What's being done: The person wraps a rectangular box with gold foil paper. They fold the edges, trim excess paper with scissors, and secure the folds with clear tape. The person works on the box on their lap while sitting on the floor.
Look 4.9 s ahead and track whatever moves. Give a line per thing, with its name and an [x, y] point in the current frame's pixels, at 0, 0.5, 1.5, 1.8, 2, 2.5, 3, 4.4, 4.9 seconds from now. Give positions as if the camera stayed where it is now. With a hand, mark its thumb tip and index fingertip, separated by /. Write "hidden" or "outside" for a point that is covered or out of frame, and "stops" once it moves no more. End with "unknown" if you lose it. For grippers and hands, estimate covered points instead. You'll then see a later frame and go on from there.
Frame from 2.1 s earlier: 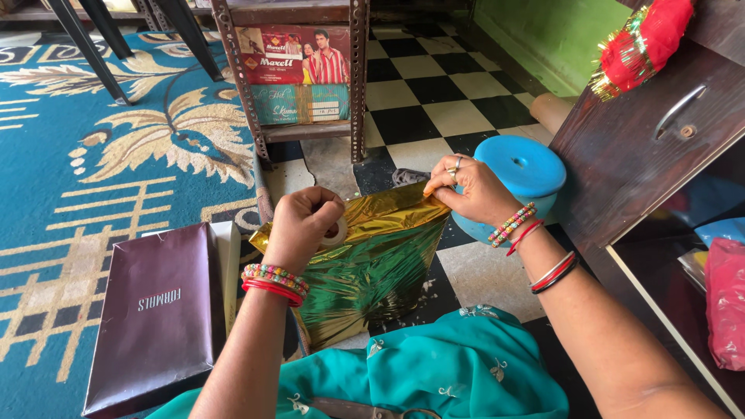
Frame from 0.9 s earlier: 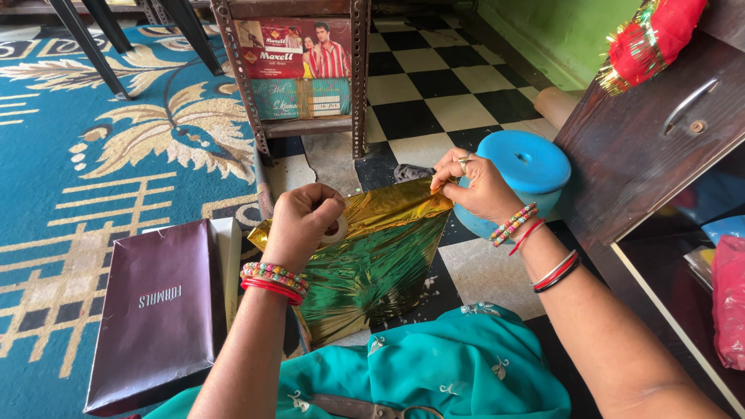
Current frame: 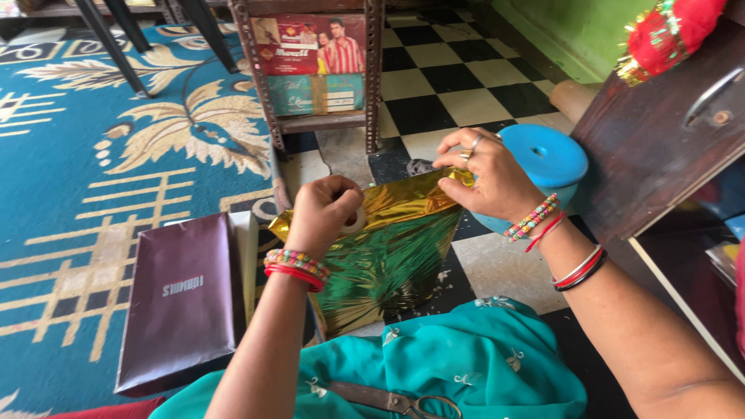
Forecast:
box wrapped in gold foil: [382, 250] [364, 258] [343, 252] [348, 257] [352, 255] [351, 254] [351, 254] [348, 254] [345, 259]
roll of clear tape: [352, 219] [356, 222] [253, 234] [262, 235] [260, 238] hidden hidden hidden hidden
left hand: [356, 193]/[361, 198] [357, 194]/[361, 198] [239, 209]/[244, 207] [253, 207]/[258, 209] [250, 211]/[256, 214] [317, 232]/[318, 226] [316, 227]/[315, 223] [313, 231]/[313, 227] [315, 234]/[314, 229]
right hand: [444, 183]/[438, 170] [370, 230]/[357, 202] [362, 222]/[355, 206] [359, 225]/[357, 208] [357, 221]/[360, 204] [350, 217]/[361, 204] [347, 221]/[347, 203] [344, 211]/[338, 190] [337, 214]/[331, 208]

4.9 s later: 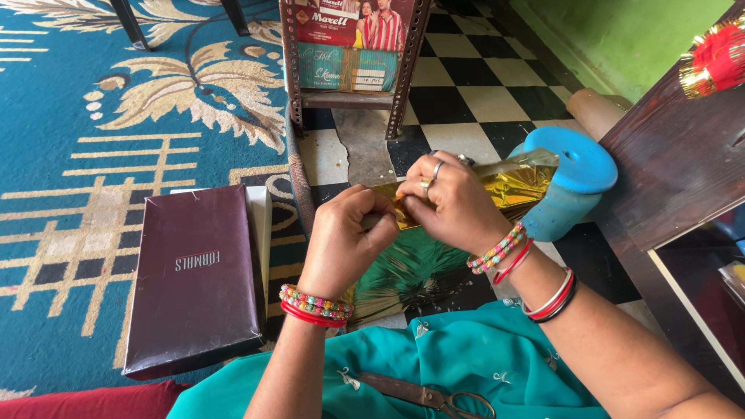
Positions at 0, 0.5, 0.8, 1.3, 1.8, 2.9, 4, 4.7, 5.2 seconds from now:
box wrapped in gold foil: [417, 250] [419, 251] [417, 254] [417, 247] [415, 250] [424, 251] [428, 250] [430, 255] [437, 252]
roll of clear tape: hidden hidden hidden [317, 217] [343, 212] [346, 212] [359, 225] stops
left hand: [390, 219]/[387, 214] [388, 221]/[388, 214] [385, 222]/[386, 215] [312, 189]/[317, 193] [340, 186]/[343, 189] [367, 203]/[366, 197] [363, 196]/[368, 199] [368, 196]/[372, 199] [373, 198]/[376, 201]
right hand: [409, 200]/[404, 193] [409, 207]/[402, 200] [405, 228]/[400, 205] [399, 223]/[398, 202] [403, 229]/[381, 207] [400, 228]/[373, 212] [406, 229]/[400, 200] [407, 228]/[400, 209] [412, 224]/[406, 211]

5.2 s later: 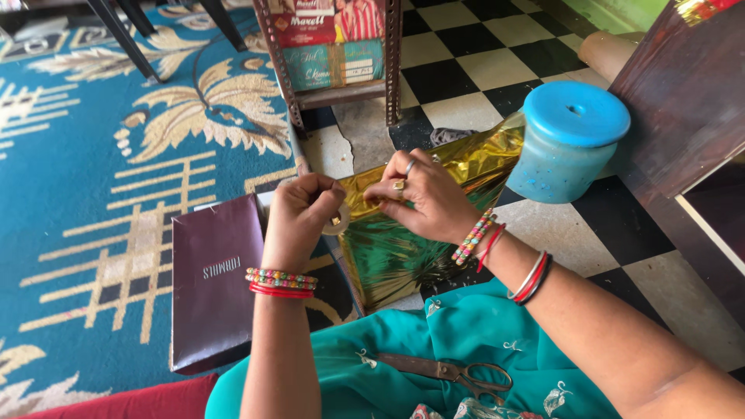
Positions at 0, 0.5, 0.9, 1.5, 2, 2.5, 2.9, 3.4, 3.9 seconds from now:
box wrapped in gold foil: [405, 233] [419, 245] [417, 239] [417, 238] [418, 239] stops
roll of clear tape: [335, 219] [340, 226] [344, 219] [336, 190] [337, 215] [346, 212] [345, 221] [342, 222] [327, 216]
left hand: [338, 192]/[344, 194] [367, 208]/[355, 205] [370, 198]/[354, 195] [364, 173]/[352, 170] [364, 202]/[355, 200] [367, 193]/[358, 196] [372, 216]/[361, 208] [371, 214]/[358, 208] [358, 206]/[353, 201]
right hand: [377, 210]/[370, 198] [377, 214]/[372, 201] [379, 216]/[375, 203] [382, 215]/[371, 206] [374, 216]/[374, 200] [375, 206]/[379, 204] [375, 209]/[387, 198] [379, 212]/[388, 213] [381, 211]/[386, 214]

